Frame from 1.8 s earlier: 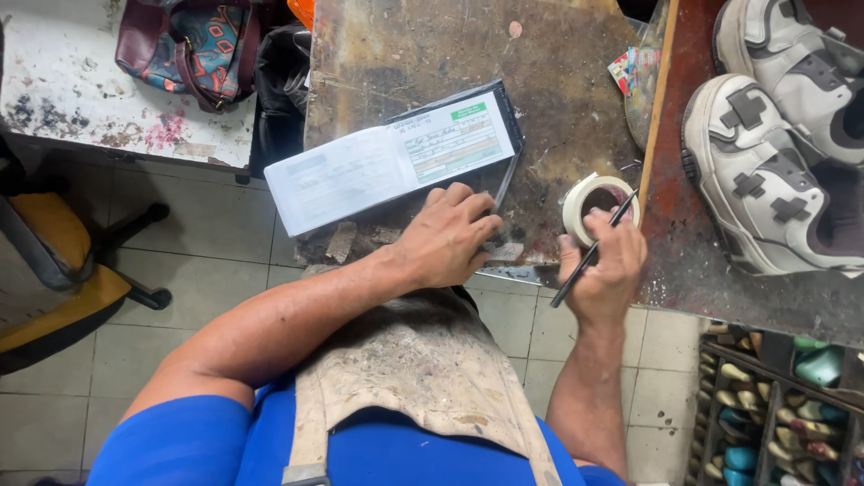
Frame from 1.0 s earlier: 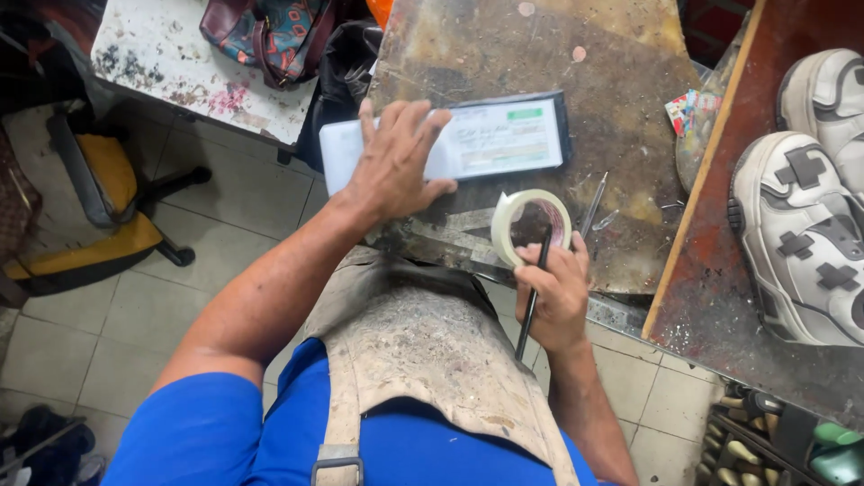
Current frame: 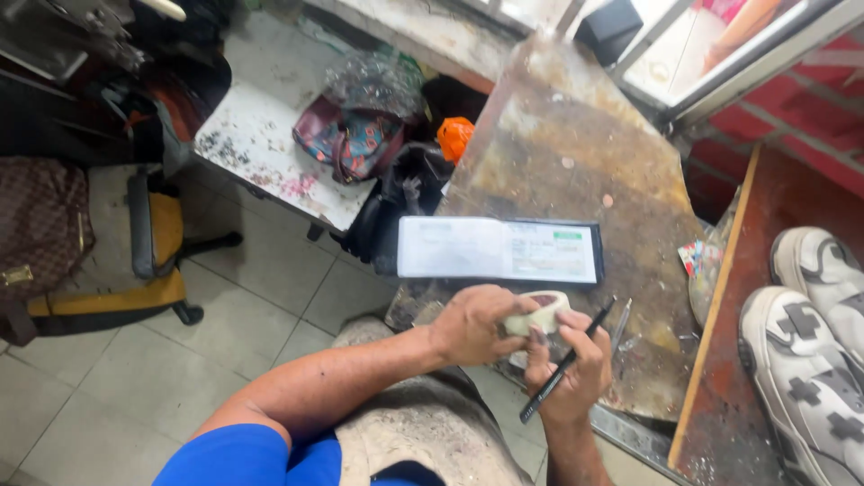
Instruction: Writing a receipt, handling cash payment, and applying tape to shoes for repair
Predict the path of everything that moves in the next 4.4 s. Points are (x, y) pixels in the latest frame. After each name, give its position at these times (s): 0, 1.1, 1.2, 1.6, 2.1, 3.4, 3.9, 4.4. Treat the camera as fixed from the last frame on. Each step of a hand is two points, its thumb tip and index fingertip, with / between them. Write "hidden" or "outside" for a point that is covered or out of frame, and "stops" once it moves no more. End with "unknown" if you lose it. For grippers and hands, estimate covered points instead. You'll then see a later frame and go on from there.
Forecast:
masking tape roll: (537, 313) (559, 294) (559, 293) (559, 293) (559, 293) (559, 293) (566, 290) (542, 312)
long black pen: (567, 360) (599, 279) (623, 286) (613, 302) (635, 280) stops
white and green receipt slip: hidden (534, 103) (538, 110) (550, 114) (565, 138) (571, 176) (557, 188) (557, 188)
left hand: (532, 331)/(539, 310) (519, 150)/(513, 121) (528, 148)/(516, 114) (503, 149)/(523, 130) (515, 157)/(534, 154) (527, 182)/(543, 175) (563, 270)/(563, 244) (515, 298)/(525, 293)
right hand: (537, 327)/(563, 327) (583, 284)/(602, 284) (615, 289)/(625, 283) (639, 314)/(637, 292) (610, 222)/(637, 193) (661, 285)/(678, 277) (583, 344)/(594, 336) (584, 360)/(590, 351)

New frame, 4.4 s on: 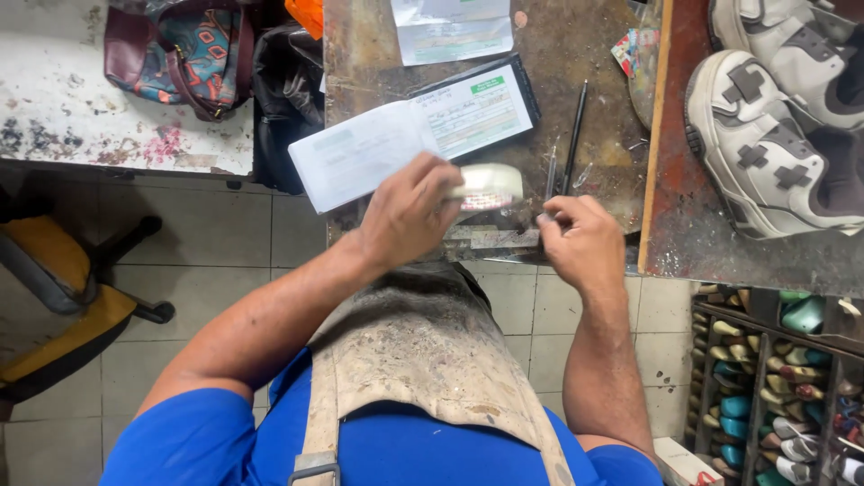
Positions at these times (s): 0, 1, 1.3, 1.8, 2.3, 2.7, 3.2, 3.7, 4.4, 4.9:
masking tape roll: (485, 188) (462, 209) (464, 209) (468, 188) (473, 187) (475, 186) (477, 185) (463, 191) (452, 198) (456, 194)
long black pen: (574, 138) (560, 151) (584, 170) (627, 301) (552, 345) (500, 307) (491, 285) outside outside outside
white and green receipt slip: (452, 27) (452, 27) (452, 27) (452, 27) (452, 27) (452, 27) (452, 27) outside outside outside
left hand: (449, 190)/(456, 182) (446, 246)/(446, 210) (447, 247)/(443, 215) (459, 232)/(454, 201) (470, 222)/(466, 190) (471, 223)/(470, 190) (472, 224)/(469, 192) (463, 224)/(459, 184) (458, 216)/(446, 173) (466, 206)/(463, 174)
right hand: (541, 219)/(545, 206) (571, 137)/(565, 123) (607, 151)/(593, 128) (663, 238)/(635, 232) (530, 243)/(545, 246) (482, 209)/(494, 215) (478, 205)/(488, 211) outside outside outside

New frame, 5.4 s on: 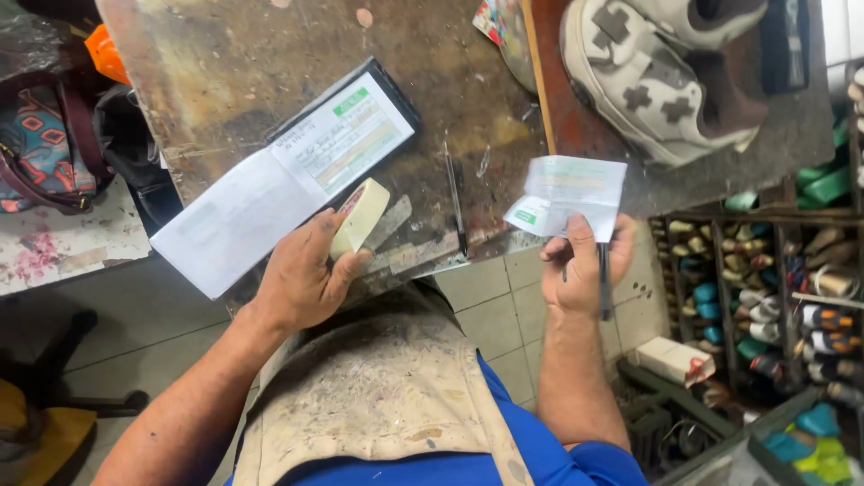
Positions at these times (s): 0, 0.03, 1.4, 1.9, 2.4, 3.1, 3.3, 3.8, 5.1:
long black pen: (605, 277) (611, 286) (525, 210) (525, 266) (461, 215) (460, 213) (466, 212) (467, 217) (461, 223)
white and green receipt slip: (570, 197) (562, 202) (533, 146) stops
left hand: (366, 252)/(351, 215) (367, 253)/(353, 215) (370, 273)/(357, 241) (368, 255)/(363, 223) (364, 252)/(358, 229) (362, 251)/(357, 230) (361, 253)/(358, 231) (361, 252)/(358, 228) (358, 259)/(352, 230)
right hand: (577, 208)/(602, 220) (577, 213)/(596, 222) (533, 178)/(540, 188) (445, 263)/(434, 253) (362, 234)/(372, 237) (365, 231)/(377, 237) (367, 228)/(384, 232) (368, 224)/(385, 230) (363, 238)/(379, 241)

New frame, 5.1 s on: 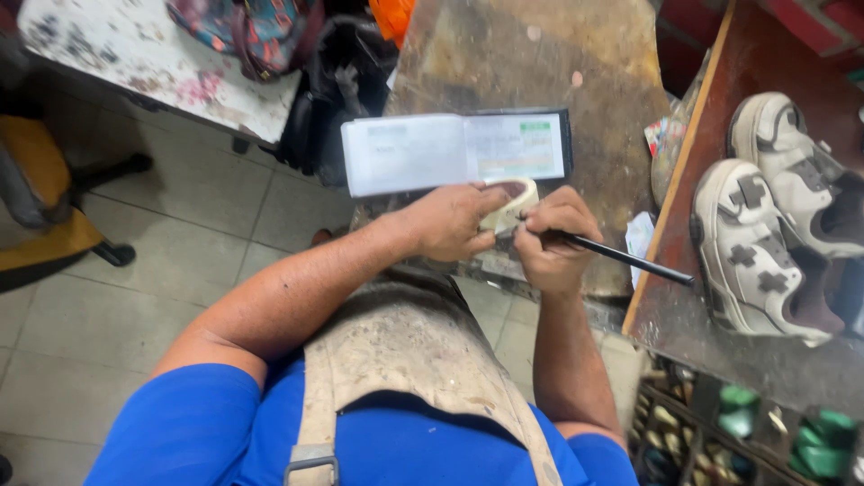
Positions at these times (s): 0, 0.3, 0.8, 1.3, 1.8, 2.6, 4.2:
masking tape roll: (509, 204) (508, 222) (500, 236) stops
long black pen: (607, 251) (645, 228) (602, 196) stops
bunch of banknotes: hidden hidden outside outside (547, 116) (405, 235) (363, 383)
left hand: (496, 234)/(503, 211) (492, 258)/(499, 247) outside outside (531, 150)/(535, 126) (415, 226)/(416, 239) (358, 378)/(358, 374)
right hand: (521, 219)/(534, 227) (595, 211)/(614, 193) (606, 241)/(630, 226) (614, 284)/(633, 278) (513, 173)/(564, 122) (407, 307)/(415, 300) unknown

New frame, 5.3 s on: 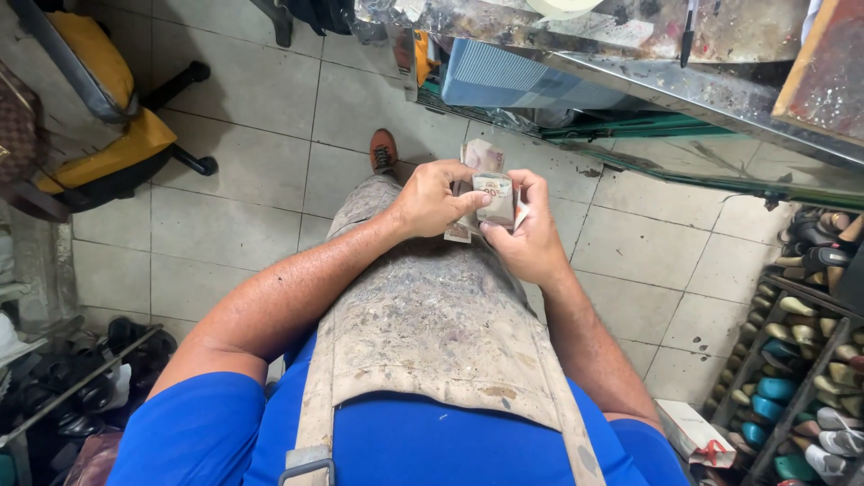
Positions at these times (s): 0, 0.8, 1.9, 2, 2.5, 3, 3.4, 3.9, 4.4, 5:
bunch of banknotes: (486, 193) (488, 195) (501, 184) (501, 184) (500, 185) (497, 192) (489, 185) (487, 187) (484, 188) (470, 175)
left hand: (491, 198)/(486, 181) (487, 206)/(487, 179) (486, 213)/(485, 167) (487, 214)/(486, 167) (496, 199)/(498, 169) (463, 204)/(480, 146) (502, 185)/(497, 148) (501, 175)/(506, 160) (500, 181)/(507, 172) (482, 147)/(484, 173)
right hand: (482, 226)/(511, 176) (502, 207)/(512, 183) (509, 193)/(534, 201) (509, 192)/(526, 206) (493, 203)/(504, 186) (488, 206)/(517, 179) (488, 204)/(516, 204) (487, 205)/(504, 179) (487, 206)/(501, 181) (497, 222)/(487, 214)

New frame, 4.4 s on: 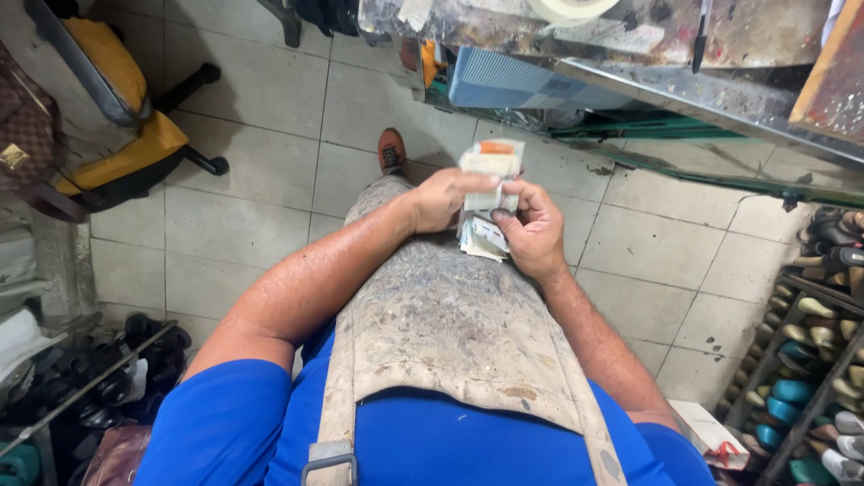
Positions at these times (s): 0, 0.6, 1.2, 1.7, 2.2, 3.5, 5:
bunch of banknotes: (489, 194) (475, 181) (485, 198) (486, 185) (500, 180) (481, 176) (507, 173)
left hand: (505, 188)/(512, 178) (487, 153)/(489, 179) (502, 178)/(492, 186) (500, 194)/(493, 180) (512, 180)/(513, 183) (507, 173)/(494, 164) (496, 204)/(504, 151)
right hand: (492, 213)/(506, 187) (502, 229)/(492, 220) (503, 217)/(494, 213) (492, 232)/(502, 195) (508, 174)/(526, 172) (501, 191)/(520, 180) (497, 170)/(525, 164)

